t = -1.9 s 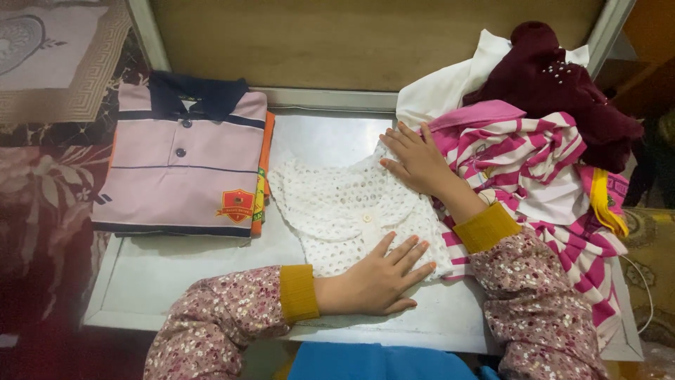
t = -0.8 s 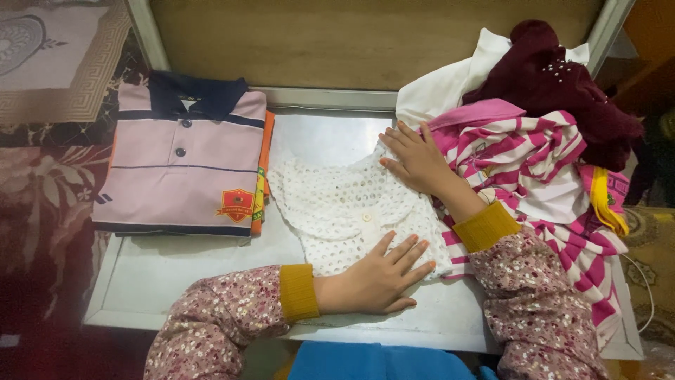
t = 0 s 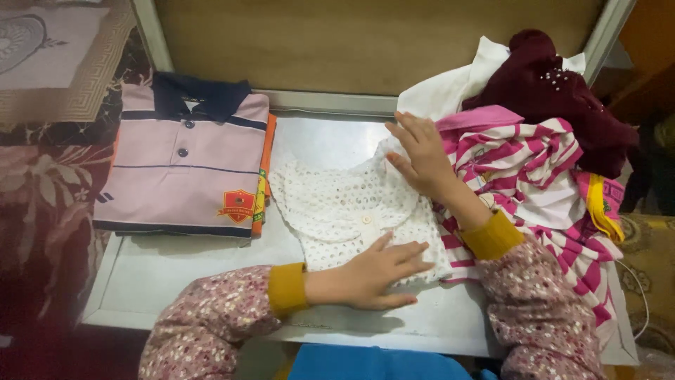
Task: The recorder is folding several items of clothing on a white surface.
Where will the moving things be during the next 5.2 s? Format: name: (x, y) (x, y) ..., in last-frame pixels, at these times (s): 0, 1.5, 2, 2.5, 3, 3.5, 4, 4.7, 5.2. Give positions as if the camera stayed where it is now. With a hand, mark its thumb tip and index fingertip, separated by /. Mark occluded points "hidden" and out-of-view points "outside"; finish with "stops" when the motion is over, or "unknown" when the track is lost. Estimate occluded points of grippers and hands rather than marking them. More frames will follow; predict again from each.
white crochet cardigan: (359, 216) (361, 234) (321, 219) (155, 80) (174, 149) (183, 156) (189, 154) stops
left hand: (416, 302)/(436, 265) (330, 274)/(311, 275) (247, 221)/(236, 184) (69, 121)/(63, 74) (91, 192)/(95, 161) (100, 109)/(108, 98) (139, 91)/(144, 65) (140, 67)/(133, 73) (143, 85)/(112, 77)
right hand: (389, 153)/(388, 125) (414, 241)/(425, 239) (413, 202)/(404, 186) (261, 104)/(267, 76) (238, 197)/(245, 165) (268, 124)/(269, 111) (258, 101)/(257, 90) (267, 111)/(275, 105) (259, 105)/(264, 98)

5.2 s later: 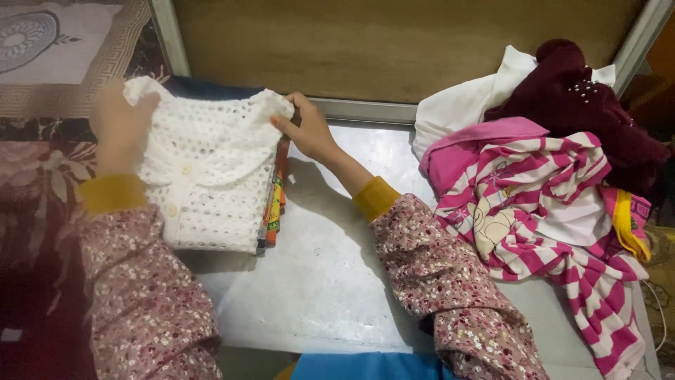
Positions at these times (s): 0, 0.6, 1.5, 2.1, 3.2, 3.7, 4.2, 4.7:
left hand: (157, 97)/(128, 89) (150, 98)/(106, 88) (316, 193)/(312, 151) (377, 291)/(397, 286) (377, 283)/(388, 266) stops
right hand: (273, 119)/(277, 111) (279, 124)/(280, 98) (269, 150)/(261, 117) (270, 148)/(262, 117) (503, 101)/(508, 81) (516, 128)/(518, 122) stops

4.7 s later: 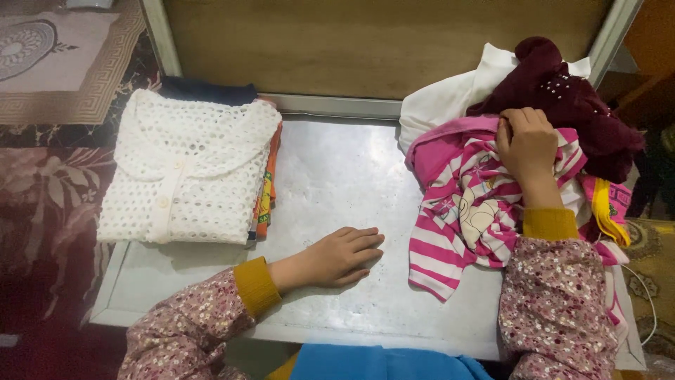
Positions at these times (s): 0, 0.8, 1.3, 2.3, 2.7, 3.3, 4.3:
maroon beaded garment: (559, 100) (559, 100) (563, 109) (515, 124) (437, 206) (401, 223) (408, 75)
pink and white striped shirt: (490, 198) (490, 198) (490, 198) (490, 198) (490, 198) (490, 198) (524, 185)
left hand: (369, 271)/(379, 256) (368, 272)/(380, 254) (369, 272)/(380, 255) (368, 272)/(381, 253) (353, 251)/(348, 192) (341, 225)/(346, 220) (392, 70)/(370, 34)
right hand: (503, 121)/(503, 116) (510, 119)/(535, 92) (513, 120)/(519, 110) (537, 130)/(535, 110) (365, 244)/(350, 239) (438, 163)/(441, 145) (548, 152)/(545, 140)

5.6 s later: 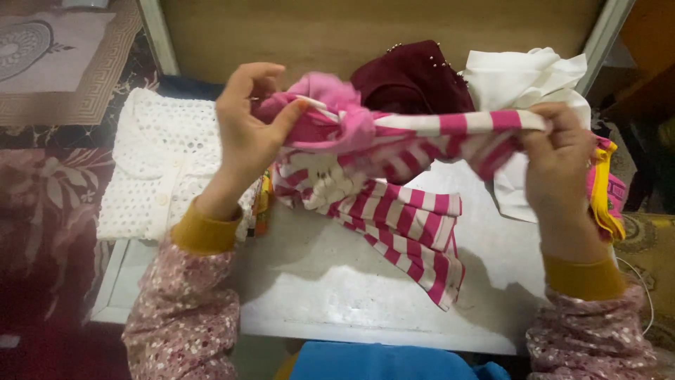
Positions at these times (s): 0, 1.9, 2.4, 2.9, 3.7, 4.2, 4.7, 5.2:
pink and white striped shirt: (385, 169) (336, 309) (379, 277) (418, 247) (407, 208) stops
left hand: (308, 101)/(286, 77) (158, 347)/(143, 354) unknown

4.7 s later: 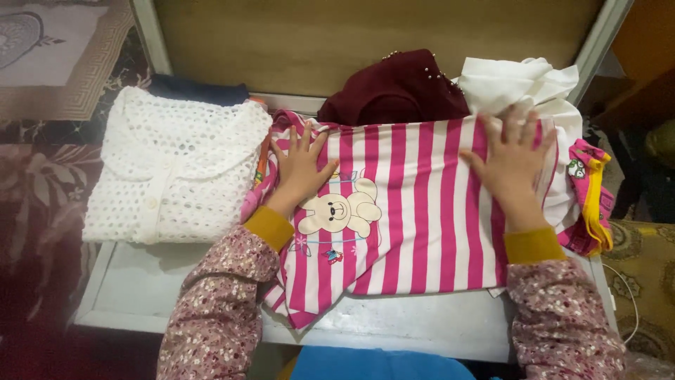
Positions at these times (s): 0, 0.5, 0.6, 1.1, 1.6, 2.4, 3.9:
left hand: (338, 160)/(325, 132) (338, 157)/(325, 130) (337, 156)/(325, 130) (336, 156)/(325, 130) (337, 155)/(326, 130) (336, 163)/(338, 143) (233, 260)/(238, 251)
right hand: (458, 152)/(486, 112) (496, 138)/(510, 120) (497, 139)/(511, 119) (497, 138)/(510, 121) (500, 136)/(512, 120) (489, 169)/(499, 129) (547, 275)/(536, 255)

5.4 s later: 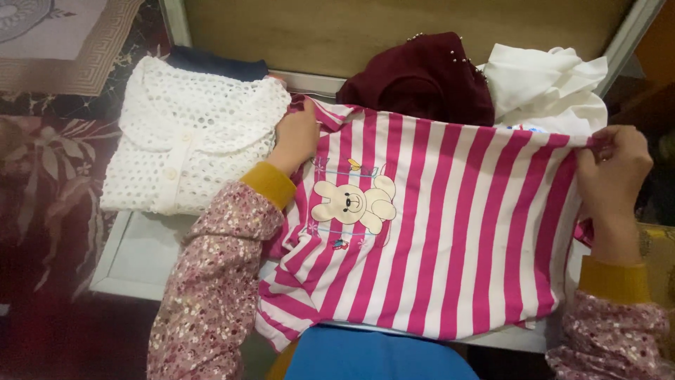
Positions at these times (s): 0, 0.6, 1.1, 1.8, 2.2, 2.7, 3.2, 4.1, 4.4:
pink and white striped shirt: (427, 224) (421, 213) (420, 211) (419, 213) (420, 209) (419, 210) stops
left hand: (315, 125)/(308, 111) (306, 92)/(304, 93) (355, 141)/(335, 114) (355, 144)/(336, 114) (354, 144)/(335, 115) (355, 142)/(337, 113) (357, 147)/(343, 127) (289, 334)/(296, 309) (289, 298)/(292, 297)
right hand: (593, 154)/(596, 143) (580, 117)/(600, 106) (539, 126)/(556, 108) (461, 145)/(474, 123) (452, 156)/(456, 123) (533, 128)/(537, 116) (529, 157)/(537, 131) (543, 296)/(551, 263) (540, 287)/(543, 266)

